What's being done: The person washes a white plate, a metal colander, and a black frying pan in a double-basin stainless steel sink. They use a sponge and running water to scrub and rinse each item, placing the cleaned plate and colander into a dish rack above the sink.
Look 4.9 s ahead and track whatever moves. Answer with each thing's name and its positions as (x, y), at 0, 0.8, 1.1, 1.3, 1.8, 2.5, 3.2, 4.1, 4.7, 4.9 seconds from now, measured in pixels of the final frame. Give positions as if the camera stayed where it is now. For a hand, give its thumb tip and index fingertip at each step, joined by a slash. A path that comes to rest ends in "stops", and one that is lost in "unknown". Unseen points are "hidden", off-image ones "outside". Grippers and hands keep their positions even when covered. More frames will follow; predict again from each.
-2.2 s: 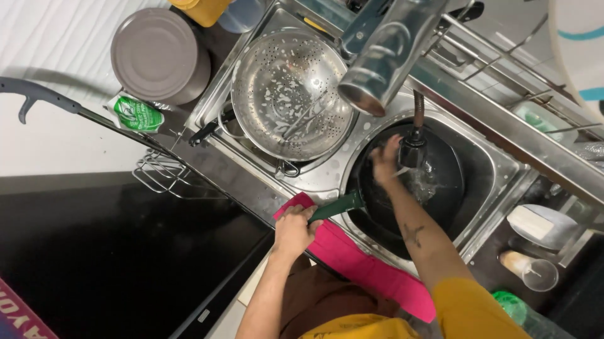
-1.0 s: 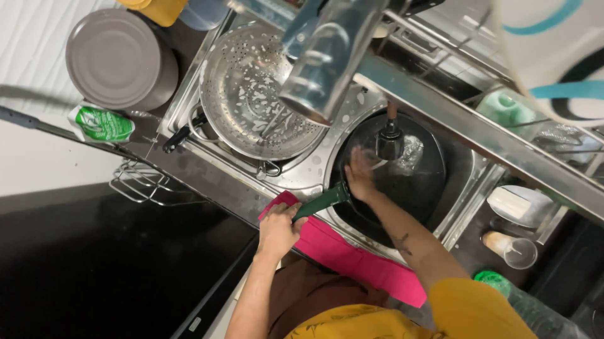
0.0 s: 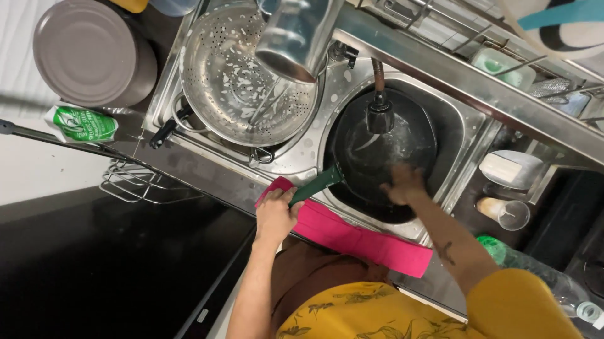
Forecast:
black frying pan with green handle: (383, 151) (394, 151) (389, 152) (388, 150) (381, 147) (383, 149) (385, 154) (383, 159) stops
thin beige sponge: hidden (341, 168) (367, 141) (357, 145) (347, 130) (375, 181) (409, 120) (393, 141) (367, 131) (397, 161)
left hand: (302, 204)/(295, 191) (337, 161)/(332, 140) (326, 190)/(312, 182) (311, 207)/(298, 198) (305, 202)/(296, 199) (304, 204)/(298, 197) (304, 207)/(300, 198) (299, 209)/(294, 207) stops
right hand: (380, 183)/(391, 168) (344, 173)/(334, 160) (372, 138)/(370, 135) (361, 142)/(358, 142) (352, 131)/(342, 124) (364, 178)/(366, 175) (407, 130)/(408, 122) (388, 147)/(388, 138) (370, 139)/(361, 135) (395, 161)/(400, 150)

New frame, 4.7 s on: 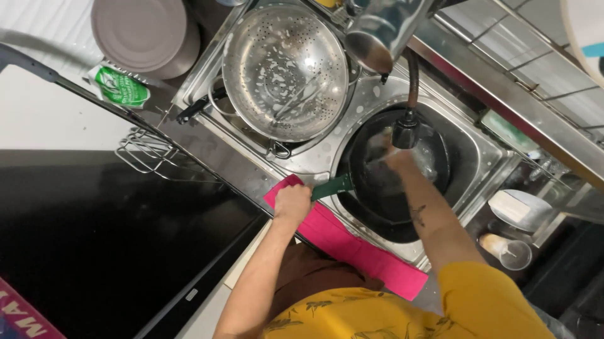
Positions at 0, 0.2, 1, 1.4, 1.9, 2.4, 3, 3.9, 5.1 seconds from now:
black frying pan with green handle: (398, 169) (399, 168) (396, 175) (405, 180) (405, 176) (405, 171) (402, 170) (389, 175) (378, 173)
thin beige sponge: (387, 141) (409, 177) (373, 211) (368, 198) (362, 183) (357, 170) hidden hidden (395, 120)
left hand: (311, 200)/(307, 197) (314, 203)/(308, 194) (309, 187)/(309, 188) (317, 185)/(319, 191) (323, 190)/(326, 198) (321, 181)/(324, 187) (321, 183)/(324, 192) (317, 183)/(323, 191) (313, 199)/(319, 207)
right hand: (389, 149)/(381, 145) (407, 177)/(414, 167) (370, 208)/(369, 208) (378, 198)/(361, 195) (362, 187)/(373, 179) (359, 188)/(350, 170) (355, 163)/(351, 157) (354, 180)/(345, 174) (380, 126)/(383, 113)

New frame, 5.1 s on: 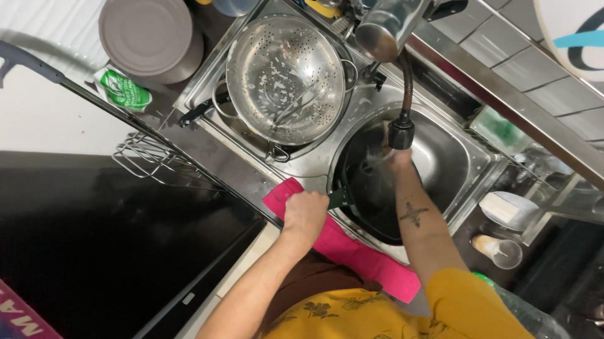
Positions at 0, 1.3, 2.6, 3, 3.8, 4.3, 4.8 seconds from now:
black frying pan with green handle: (374, 181) (384, 181) (387, 189) (378, 183) (382, 189) (383, 186) (383, 184)
thin beige sponge: (389, 132) hidden hidden (347, 182) hidden hidden hidden
left hand: (312, 205)/(318, 214) (316, 207)/(322, 215) (316, 210)/(320, 216) (301, 208)/(305, 215) (301, 216)/(304, 219) (303, 214)/(305, 218) (304, 211)/(305, 213)
right hand: (374, 138)/(377, 125) (352, 160)/(344, 160) (381, 220)/(382, 209) (351, 195)/(347, 181) (395, 200)/(395, 191) (346, 183)/(343, 182) (344, 154)/(344, 159)

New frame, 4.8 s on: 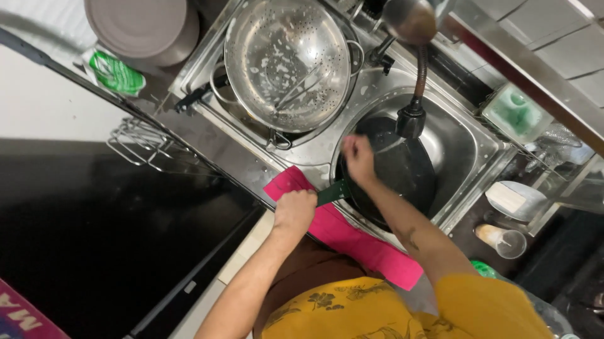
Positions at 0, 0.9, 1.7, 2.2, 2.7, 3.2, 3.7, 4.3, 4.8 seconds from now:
black frying pan with green handle: (389, 171) (384, 171) (384, 170) (381, 174) (375, 172) (379, 169) (371, 172) (376, 177) (394, 195)
thin beige sponge: hidden hidden (350, 164) (383, 205) (378, 138) (386, 139) (395, 140) hidden hidden
left hand: (306, 199)/(307, 202) (300, 200)/(303, 204) (295, 203)/(301, 205) (294, 204)/(299, 204) (292, 204)/(299, 206) (294, 201)/(300, 204) (291, 202)/(296, 206) (291, 205)/(297, 203) (331, 214)/(336, 202)
right hand: (348, 141)/(347, 146) (358, 200)/(355, 196) (354, 175)/(348, 161) (380, 209)/(387, 206) (366, 152)/(381, 138) (351, 192)/(352, 188) (392, 156)/(393, 142) (404, 205)/(418, 191) (352, 185)/(360, 179)

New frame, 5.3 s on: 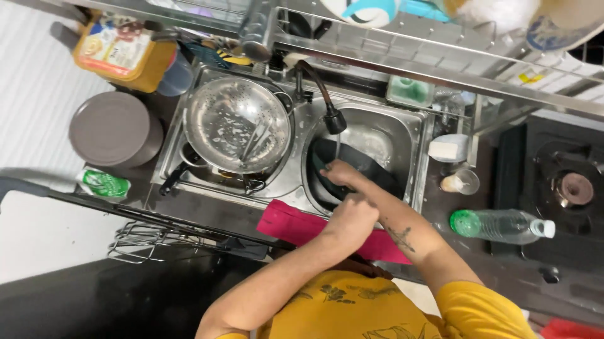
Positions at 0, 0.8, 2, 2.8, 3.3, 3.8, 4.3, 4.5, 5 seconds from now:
black frying pan with green handle: (351, 169) (368, 167) (352, 169) (341, 162) (339, 157) (378, 147) (407, 145) (408, 144) (372, 182)
thin beige sponge: hidden hidden hidden hidden hidden (401, 202) (409, 215) (408, 212) (406, 206)
left hand: (366, 213)/(366, 215) (409, 240)/(409, 231) (260, 191)/(264, 193) (267, 193)/(259, 189) (270, 179)/(277, 187) (381, 159)/(367, 171) (502, 163)/(473, 167) (501, 159)/(465, 165) (376, 195)/(355, 203)
right hand: (319, 171)/(328, 168) (395, 153)/(390, 159) (321, 131)/(321, 142) (299, 110)/(310, 91) (313, 93)/(322, 96) (394, 192)/(395, 194) (405, 206)/(402, 207) (398, 208)/(395, 211) (385, 203)/(391, 202)

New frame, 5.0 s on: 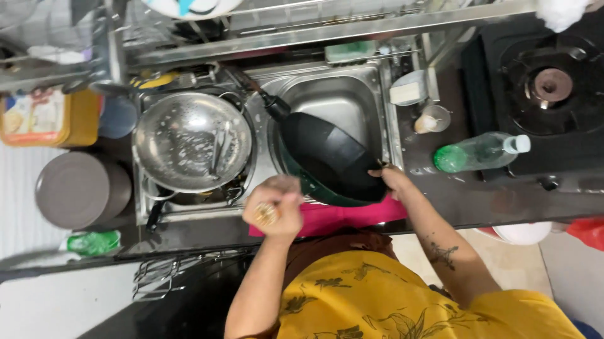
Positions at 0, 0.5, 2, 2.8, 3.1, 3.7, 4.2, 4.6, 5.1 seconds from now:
black frying pan with green handle: (329, 160) (293, 170) (276, 166) (276, 166) (277, 167) (274, 168) (271, 169) stops
thin beige sponge: (383, 166) (357, 162) hidden (332, 111) (349, 95) (386, 36) (280, 153) (244, 192) hidden
clear plastic dish soap tub: (350, 51) (350, 51) (356, 35) (311, 111) (320, 96) (354, 45) (338, 47) stops
left hand: (302, 191)/(292, 202) (189, 244)/(183, 259) (242, 257)/(237, 254) (245, 256)/(239, 253) (243, 255)/(238, 252) (243, 254)/(237, 255) (240, 256)/(232, 251) (237, 253)/(232, 249) (230, 256)/(227, 251)
right hand: (361, 170)/(369, 166) (343, 170)/(345, 159) (370, 32)/(378, 35) (333, 110)/(335, 101) (342, 101)/(347, 94) (374, 43)/(386, 44) (283, 165)/(285, 143) (258, 206)/(244, 193) (256, 203)/(238, 195)

